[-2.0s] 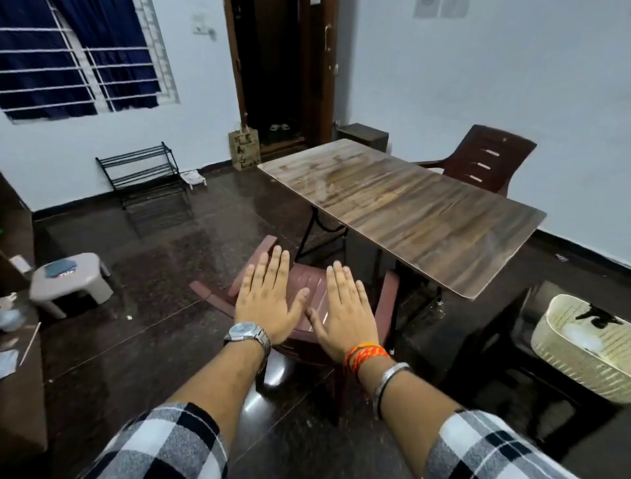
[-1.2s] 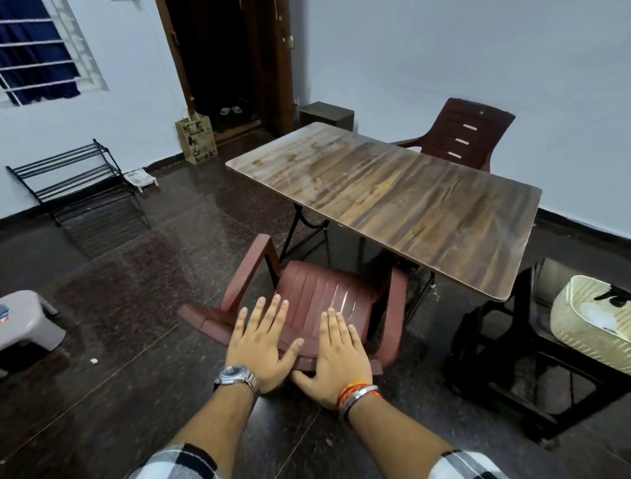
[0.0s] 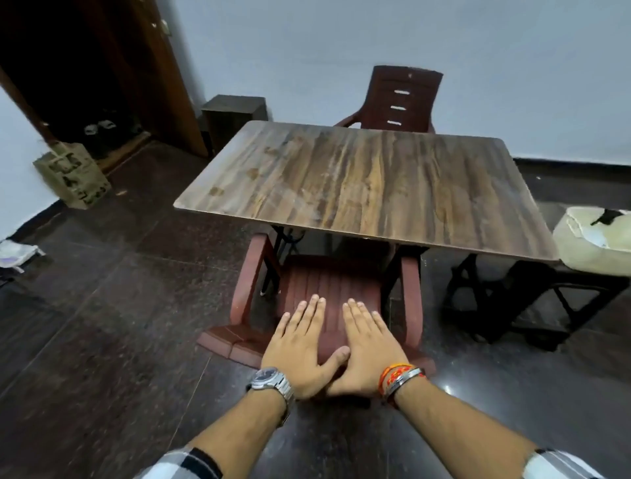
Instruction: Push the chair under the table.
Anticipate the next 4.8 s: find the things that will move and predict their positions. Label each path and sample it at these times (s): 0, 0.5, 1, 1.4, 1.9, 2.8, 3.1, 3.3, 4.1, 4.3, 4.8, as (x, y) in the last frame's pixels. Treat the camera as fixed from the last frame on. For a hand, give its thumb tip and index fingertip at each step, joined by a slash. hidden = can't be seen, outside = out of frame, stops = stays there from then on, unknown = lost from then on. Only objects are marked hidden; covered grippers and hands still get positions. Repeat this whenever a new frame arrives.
maroon plastic armchair: (325, 311) (314, 313) (315, 300) (318, 295) (318, 296) (360, 90) stops
left hand: (344, 345)/(321, 295) (320, 338)/(300, 287) (320, 318)/(302, 269) (329, 314)/(313, 265) (315, 307)/(302, 268) (231, 261)/(236, 239) (164, 221)/(170, 207) (147, 187)/(162, 182) (197, 112)/(214, 112) (208, 110)/(219, 109) (264, 59)/(273, 50)
right hand: (321, 384)/(345, 298) (295, 387)/(339, 301) (294, 363)/(340, 286) (303, 356)/(349, 285) (296, 352)/(343, 278) (241, 281)/(251, 275) (197, 247)/(214, 240) (185, 222)/(203, 212) (206, 141)/(221, 143) (212, 115)/(229, 127) (269, 68)/(285, 65)

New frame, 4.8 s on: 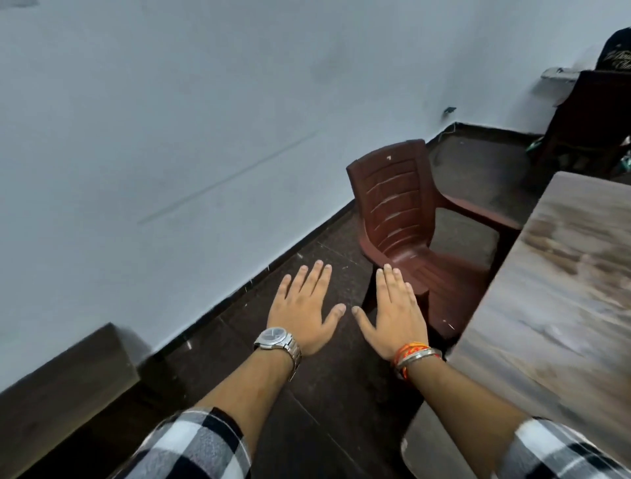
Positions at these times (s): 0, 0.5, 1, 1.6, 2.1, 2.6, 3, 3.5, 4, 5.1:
maroon plastic armchair: (419, 242) (419, 242) (419, 242) (419, 242) (410, 230) (410, 236) (412, 235) (413, 227) (413, 213) (457, 156)
left hand: (341, 300)/(326, 260) (322, 174)/(322, 152) (359, 140)/(368, 126) (387, 140)/(407, 139) (385, 151)/(408, 148) (371, 165)/(396, 160) (382, 169)/(409, 166) (393, 173)/(420, 168) (395, 172)/(421, 166) (489, 125)/(509, 122)
right hand: (356, 305)/(381, 269) (337, 180)/(365, 161) (362, 143)/(388, 135) (373, 141)/(402, 144) (370, 147)/(390, 157) (358, 173)/(382, 181) (363, 179)/(392, 183) (373, 177)/(403, 185) (374, 177)/(405, 186) (473, 149)/(487, 153)

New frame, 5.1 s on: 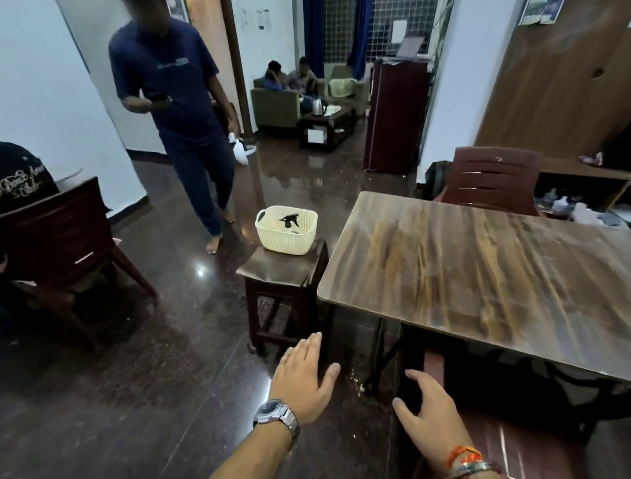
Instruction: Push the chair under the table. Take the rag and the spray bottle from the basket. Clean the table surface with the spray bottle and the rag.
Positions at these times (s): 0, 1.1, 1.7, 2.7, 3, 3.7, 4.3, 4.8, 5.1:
green checkered rag: hidden (292, 209) (292, 209) (290, 235) (291, 220) (345, 194) (355, 204) (376, 197) (376, 208)
white spray bottle with black trigger: (289, 224) (289, 224) (290, 221) (299, 203) (298, 191) (372, 221) (398, 224) (402, 216) (406, 215)
left hand: (336, 362)/(320, 327) (293, 210)/(286, 197) (288, 217)/(289, 219) (287, 240)/(294, 233) (288, 223)/(285, 225) (344, 185)/(349, 196) (355, 191)/(351, 201) (382, 201)/(377, 188) (387, 208)/(384, 212)
right hand: (395, 402)/(403, 373) (307, 211)/(322, 198) (282, 219)/(304, 209) (301, 195)/(307, 196) (302, 181)/(304, 184) (373, 197)/(373, 205) (390, 199)/(391, 206) (394, 196)/(397, 200) (396, 197)/(398, 200)

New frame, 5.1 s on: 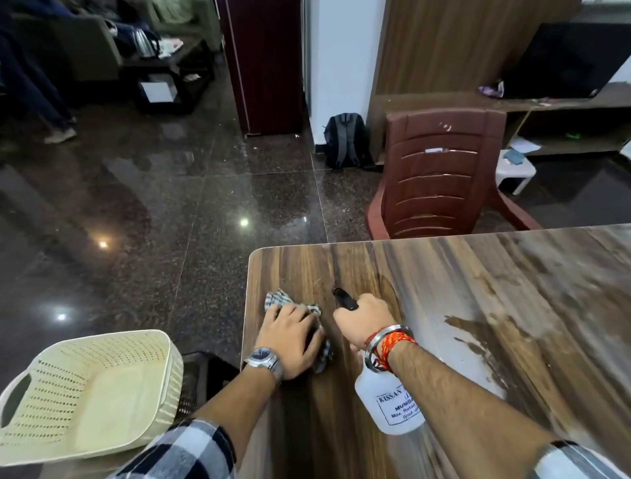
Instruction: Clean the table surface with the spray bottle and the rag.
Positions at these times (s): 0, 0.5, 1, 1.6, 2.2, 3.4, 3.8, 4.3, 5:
green checkered rag: (298, 326) (279, 263) (374, 264) (275, 331) (365, 427) outside outside outside outside
white spray bottle with black trigger: (385, 377) (394, 358) (447, 357) (461, 445) outside outside outside outside outside
left hand: (323, 329)/(315, 320) (305, 255)/(280, 242) (398, 271)/(387, 247) (299, 325)/(270, 305) (406, 441)/(374, 389) outside outside outside outside/(482, 462)
right hand: (340, 312)/(348, 317) (353, 294)/(358, 302) (411, 288)/(414, 297) (412, 358)/(417, 368) (459, 423)/(463, 434) outside outside outside outside

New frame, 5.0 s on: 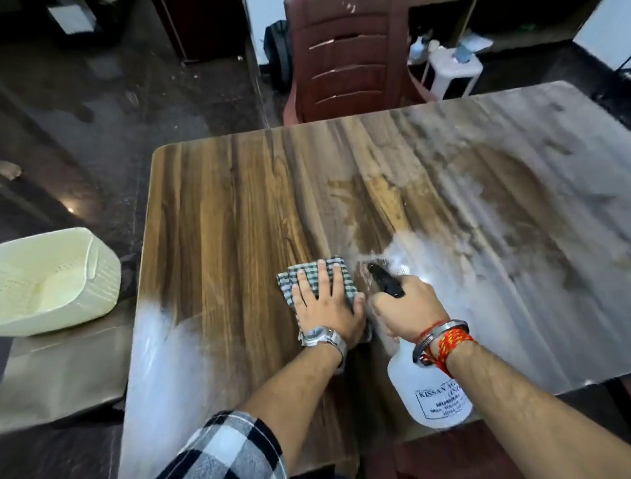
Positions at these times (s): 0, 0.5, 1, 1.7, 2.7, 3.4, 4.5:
green checkered rag: (319, 291) (297, 174) (315, 134) (391, 255) (369, 375) (379, 189) (431, 178)
white spray bottle with black trigger: (422, 365) (387, 217) (426, 201) (489, 275) (533, 438) (498, 251) (553, 260)
left hand: (359, 298)/(335, 271) (324, 168)/(304, 153) (342, 129)/(327, 115) (428, 271)/(419, 236) (413, 380)/(382, 337) (412, 186)/(391, 167) (463, 189)/(457, 166)
right hand: (374, 298)/(383, 312) (354, 170)/(359, 182) (404, 154)/(407, 160) (456, 214)/(465, 220) (488, 352)/(495, 365) (467, 192)/(471, 201) (522, 202)/(523, 209)

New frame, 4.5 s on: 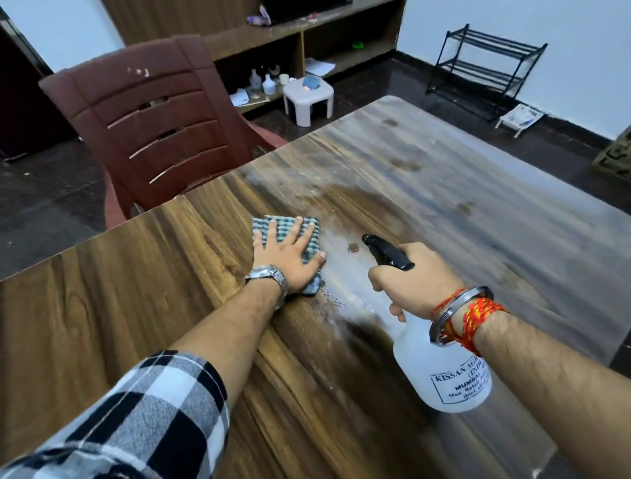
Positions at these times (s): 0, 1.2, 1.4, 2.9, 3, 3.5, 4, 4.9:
green checkered rag: (287, 249) outside outside outside outside outside outside (498, 390)
white spray bottle with black trigger: (437, 346) outside outside hidden hidden outside outside (623, 243)
left hand: (324, 252)/(311, 222) outside outside outside outside outside outside (495, 345)/(456, 354)
right hand: (376, 274)/(382, 281) outside outside unknown

